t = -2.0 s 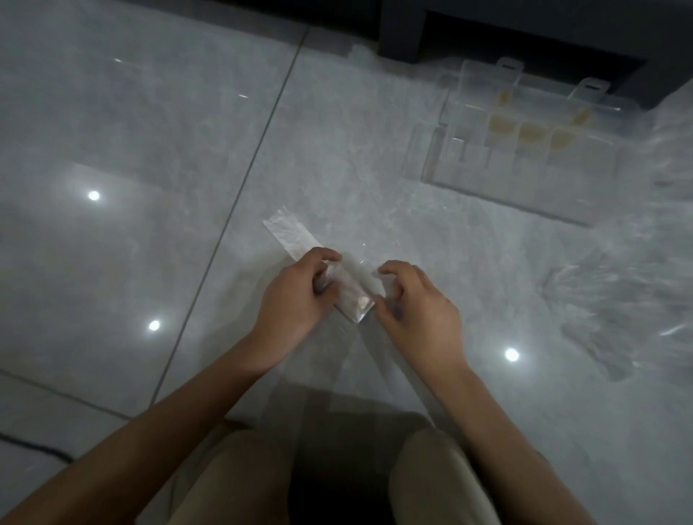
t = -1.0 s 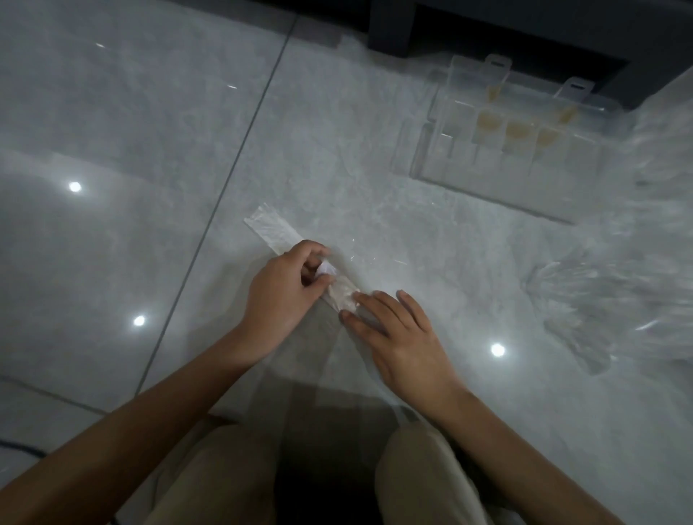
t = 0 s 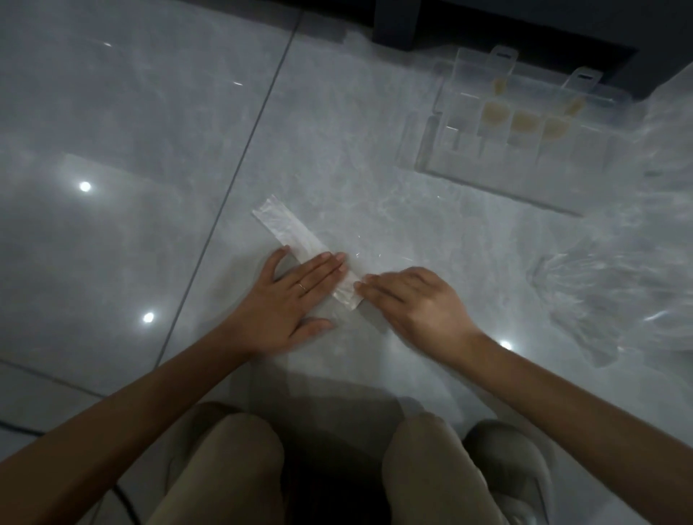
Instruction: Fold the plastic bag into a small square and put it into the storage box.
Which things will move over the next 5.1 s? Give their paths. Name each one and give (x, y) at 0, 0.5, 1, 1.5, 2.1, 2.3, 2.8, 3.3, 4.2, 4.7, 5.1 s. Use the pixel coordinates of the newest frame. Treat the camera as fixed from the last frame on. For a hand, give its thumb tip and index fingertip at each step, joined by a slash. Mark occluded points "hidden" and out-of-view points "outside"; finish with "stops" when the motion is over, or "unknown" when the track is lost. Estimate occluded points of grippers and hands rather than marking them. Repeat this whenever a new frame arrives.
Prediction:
small folded clear plastic bag: (310, 252) (311, 253) (311, 254) (353, 269) (353, 263) (348, 254) (345, 255) (344, 256) (352, 255) (343, 252) (342, 253)
left hand: (333, 313)/(336, 264) (332, 314)/(338, 264) (329, 311)/(340, 266) (354, 294)/(330, 313) (357, 277)/(358, 291) (353, 272)/(354, 273) (352, 264)/(338, 275) (353, 261)/(332, 280) (348, 296)/(348, 253) (346, 324)/(337, 290) (355, 353)/(332, 294)
right hand: (384, 292)/(366, 281) (375, 282)/(369, 282) (367, 278)/(372, 290) (379, 283)/(382, 284) (354, 247)/(358, 250) (350, 233)/(353, 238) (351, 227)/(351, 228) (360, 223)/(355, 226) (345, 223)/(358, 227) (353, 220)/(362, 222) (352, 219)/(366, 207)

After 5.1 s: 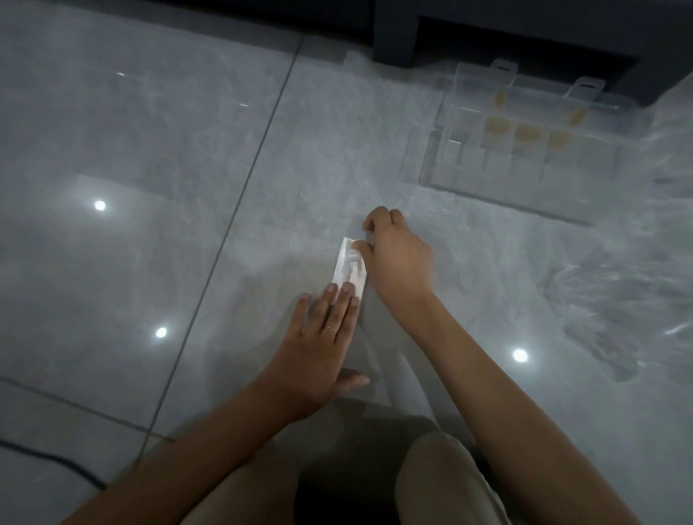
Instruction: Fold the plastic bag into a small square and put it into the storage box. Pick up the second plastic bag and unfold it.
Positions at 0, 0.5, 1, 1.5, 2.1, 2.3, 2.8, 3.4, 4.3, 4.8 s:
small folded clear plastic bag: (349, 270) (348, 275) (357, 273) (359, 273) (372, 278) (371, 274) (371, 264) (379, 245) (493, 115) (460, 155)
left hand: (365, 371)/(340, 310) (374, 370)/(360, 287) (356, 348)/(344, 293) (360, 269)/(359, 248) (345, 267)/(366, 261) (343, 260)/(362, 258) (366, 255)/(378, 261) (371, 234)/(381, 234) (360, 188)/(364, 210) (417, 225)/(414, 246)
right hand: (357, 236)/(372, 223) (351, 258)/(345, 249) (359, 245)/(355, 232) (363, 240)/(371, 221) (394, 264)/(376, 260) (393, 261)/(368, 253) (397, 253)/(370, 258) (395, 218)/(386, 231) (494, 97)/(495, 111) (472, 149)/(453, 158)

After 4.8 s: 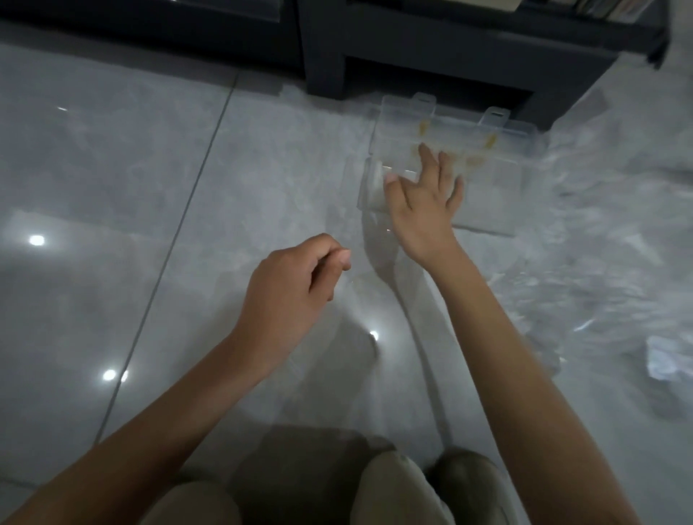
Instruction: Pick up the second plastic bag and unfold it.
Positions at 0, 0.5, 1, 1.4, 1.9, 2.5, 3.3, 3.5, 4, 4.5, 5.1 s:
clear plastic bag with handles: (531, 314) (562, 347) (413, 314) (379, 286) (366, 261) (335, 254) (347, 300) (359, 308) (346, 290) (293, 264) (301, 247)
left hand: (342, 249)/(343, 268) (414, 303)/(411, 315) (410, 322)/(395, 281) (314, 272)/(310, 266) (282, 241)/(299, 278) (237, 246)/(253, 259) (317, 271)/(319, 250) (307, 277)/(295, 268) (254, 245)/(252, 263) (205, 254)/(219, 264) (185, 254)/(187, 265)
right hand: (393, 174)/(380, 182) (507, 337)/(491, 326) (472, 261)/(430, 249) (447, 275)/(456, 266) (416, 308)/(434, 230) (439, 264)/(434, 263) (420, 264)/(413, 260) (445, 246)/(438, 250) (470, 203)/(472, 188) (308, 343)/(315, 292) (395, 276)/(388, 258)

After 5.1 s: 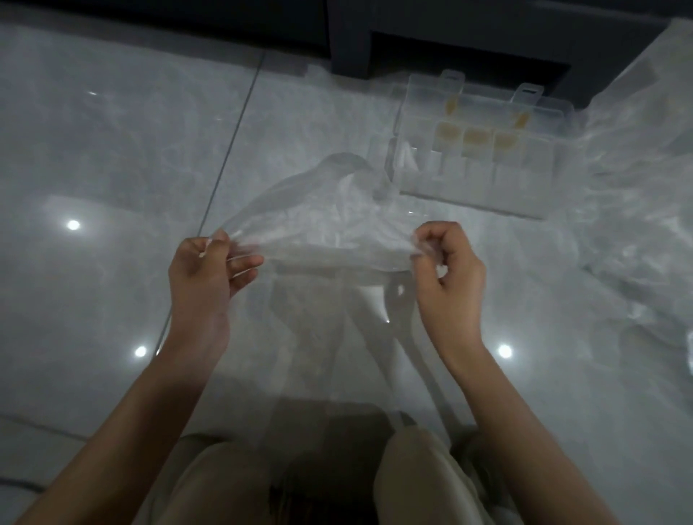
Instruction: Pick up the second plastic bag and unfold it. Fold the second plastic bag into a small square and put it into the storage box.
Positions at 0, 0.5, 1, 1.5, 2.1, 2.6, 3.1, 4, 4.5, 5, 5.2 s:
clear plastic bag with handles: (330, 222) (328, 252) (340, 270) (341, 284) (342, 313) (329, 276) (316, 283) (330, 281) (328, 277) (341, 277) (338, 277)
left hand: (218, 229)/(220, 239) (230, 265)/(227, 281) (245, 241)/(250, 236) (280, 236)/(282, 234) (265, 254)/(261, 271) (234, 226)/(236, 221) (292, 280)/(272, 239) (325, 347)/(330, 323) (310, 323)/(319, 311) (286, 293)/(286, 281) (284, 275)/(275, 260)
right hand: (421, 255)/(414, 236) (419, 297)/(398, 284) (418, 278)/(425, 225) (393, 271)/(399, 262) (451, 266)/(460, 289) (443, 228)/(463, 205) (333, 272)/(338, 236) (464, 282)/(474, 246) (369, 323)/(358, 298) (391, 286)/(385, 286) (407, 265)/(397, 262)

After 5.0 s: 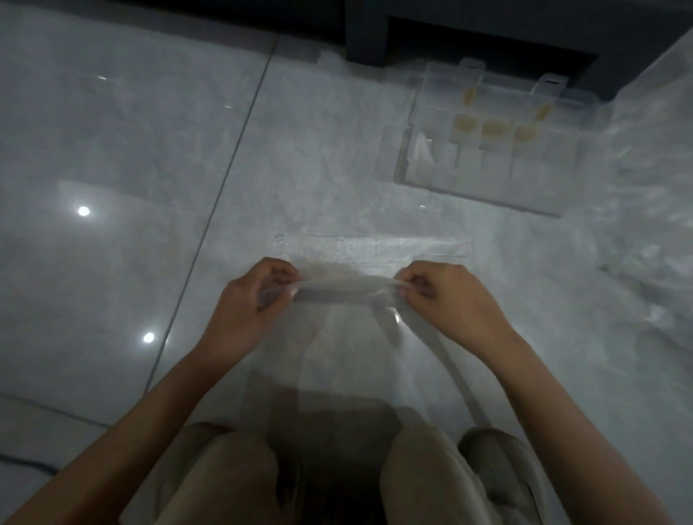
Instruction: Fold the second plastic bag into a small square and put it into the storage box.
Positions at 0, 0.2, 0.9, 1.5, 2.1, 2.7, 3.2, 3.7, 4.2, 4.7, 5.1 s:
clear plastic bag with handles: (352, 271) (348, 271) (347, 261) (349, 261) (358, 257) (350, 260) (355, 258) (354, 261) (344, 260) (345, 253) (346, 247)
left hand: (296, 286)/(297, 274) (294, 267)/(286, 252) (287, 248)/(275, 232) (307, 268)/(302, 231) (305, 271)/(295, 228) (311, 273)/(298, 225) (304, 274)/(304, 233) (306, 291)/(300, 236) (307, 280)/(308, 277) (294, 279)/(304, 262) (289, 247)/(284, 236)
right hand: (402, 282)/(396, 282) (419, 261)/(409, 257) (399, 232)/(418, 241) (397, 230)/(418, 239) (311, 266)/(318, 232) (396, 263)/(453, 231) (329, 263)/(330, 226) (396, 271)/(453, 213) (339, 300)/(351, 261) (369, 270)/(362, 270) (386, 246)/(380, 240)

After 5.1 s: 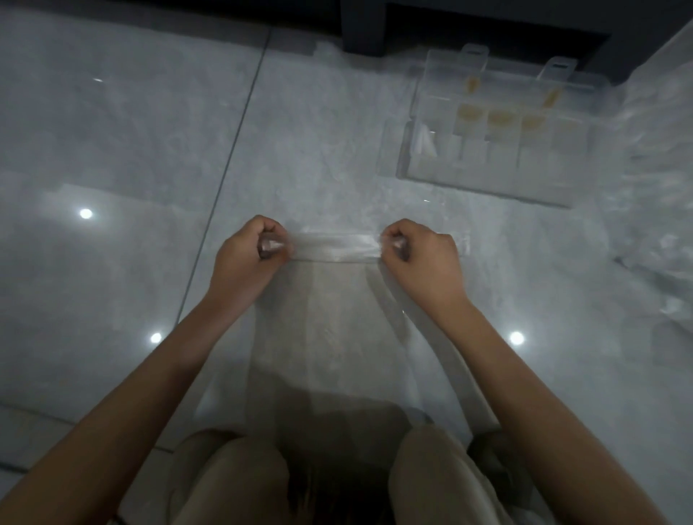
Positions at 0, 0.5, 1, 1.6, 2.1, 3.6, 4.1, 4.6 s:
clear plastic bag with handles: (349, 246) (348, 245) (349, 246) (347, 244) (347, 244) (350, 244) (346, 261) (333, 265)
left hand: (290, 248)/(285, 237) (284, 234)/(277, 226) (308, 245)/(290, 213) (310, 273)/(286, 226) (304, 272)/(288, 222) (296, 273)/(278, 225) (320, 298)/(327, 251) (343, 319)/(347, 272)
right hand: (389, 244)/(383, 238) (388, 231)/(390, 232) (387, 228)/(392, 230) (390, 228)/(392, 229) (391, 227)/(392, 227) (404, 236)/(401, 213) (381, 278)/(390, 264) (371, 289)/(376, 279)

